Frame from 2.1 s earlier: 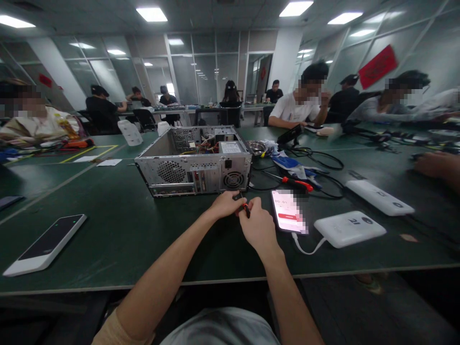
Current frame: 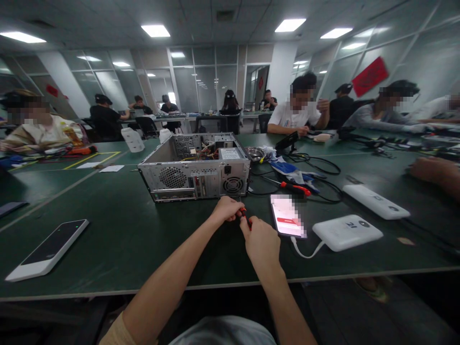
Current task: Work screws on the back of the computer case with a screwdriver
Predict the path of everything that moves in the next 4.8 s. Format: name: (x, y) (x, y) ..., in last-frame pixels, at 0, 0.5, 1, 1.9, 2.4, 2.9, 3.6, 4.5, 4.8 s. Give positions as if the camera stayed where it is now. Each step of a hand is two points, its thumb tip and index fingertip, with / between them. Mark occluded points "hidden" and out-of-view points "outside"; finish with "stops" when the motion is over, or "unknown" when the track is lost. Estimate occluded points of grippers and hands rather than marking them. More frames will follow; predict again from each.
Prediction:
right hand: (245, 219)/(247, 227) (243, 224)/(248, 224) (242, 223)/(251, 221) (241, 225)/(248, 219) (244, 218)/(247, 225) (242, 220)/(247, 223) (240, 222)/(245, 220) (243, 222)/(247, 214) (242, 219)/(246, 222)

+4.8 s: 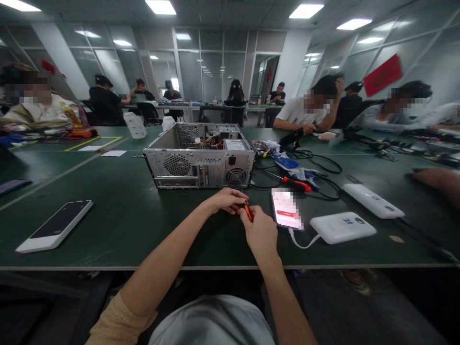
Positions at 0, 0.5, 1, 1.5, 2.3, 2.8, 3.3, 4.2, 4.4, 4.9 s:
left hand: (247, 202)/(249, 201) (247, 199)/(243, 198) (245, 202)/(238, 198) (249, 201)/(235, 197) (248, 202)/(238, 198) (244, 205)/(242, 199) (245, 206)/(244, 200) (244, 204)/(246, 199) (238, 197)/(242, 193) (241, 204)/(251, 201)

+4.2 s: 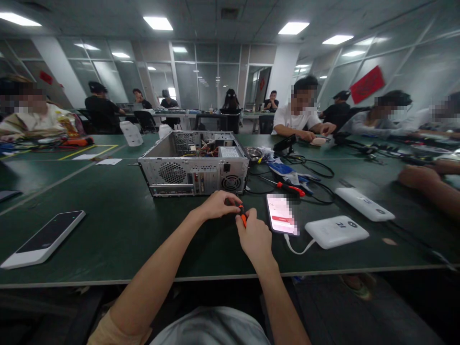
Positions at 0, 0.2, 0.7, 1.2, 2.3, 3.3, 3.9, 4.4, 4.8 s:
left hand: (239, 210)/(241, 205) (233, 203)/(237, 199) (236, 211)/(246, 207) stops

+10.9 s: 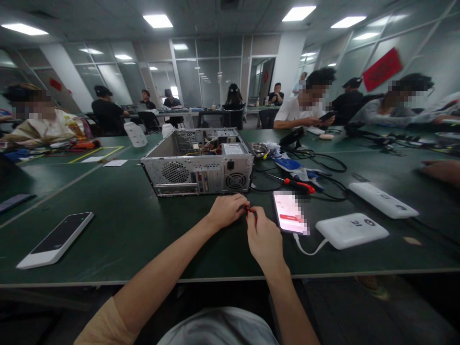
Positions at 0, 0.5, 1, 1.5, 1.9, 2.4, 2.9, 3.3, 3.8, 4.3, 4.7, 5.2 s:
right hand: (252, 213)/(249, 212) (247, 219)/(246, 212) (252, 214)/(251, 214) (249, 217)/(249, 211) (250, 213)/(250, 213) (247, 220)/(247, 214) (247, 222)/(250, 216) (252, 213)/(253, 214) (249, 219)/(255, 211) (250, 215)/(250, 216) (247, 219)/(249, 217) (244, 215)/(249, 212)

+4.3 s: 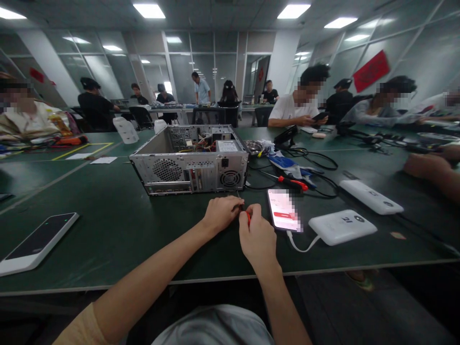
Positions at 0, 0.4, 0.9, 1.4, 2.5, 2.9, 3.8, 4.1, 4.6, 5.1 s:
orange and black screwdriver: (246, 214) (244, 216) (243, 213) (243, 205) (242, 203) (243, 205) (241, 204) (240, 204) (242, 205) (244, 204)
left hand: (236, 207)/(243, 203) (236, 209)/(243, 202) (238, 208)/(240, 204) (212, 165)/(208, 149) (213, 168)/(208, 153) (212, 168)/(208, 152) (208, 168)/(207, 152) stops
right hand: (244, 213)/(245, 215) (241, 217)/(243, 215) (238, 213)/(243, 210) (243, 211)/(244, 207) (241, 206)/(243, 203) (244, 210)/(243, 206) (243, 211)/(240, 204) stops

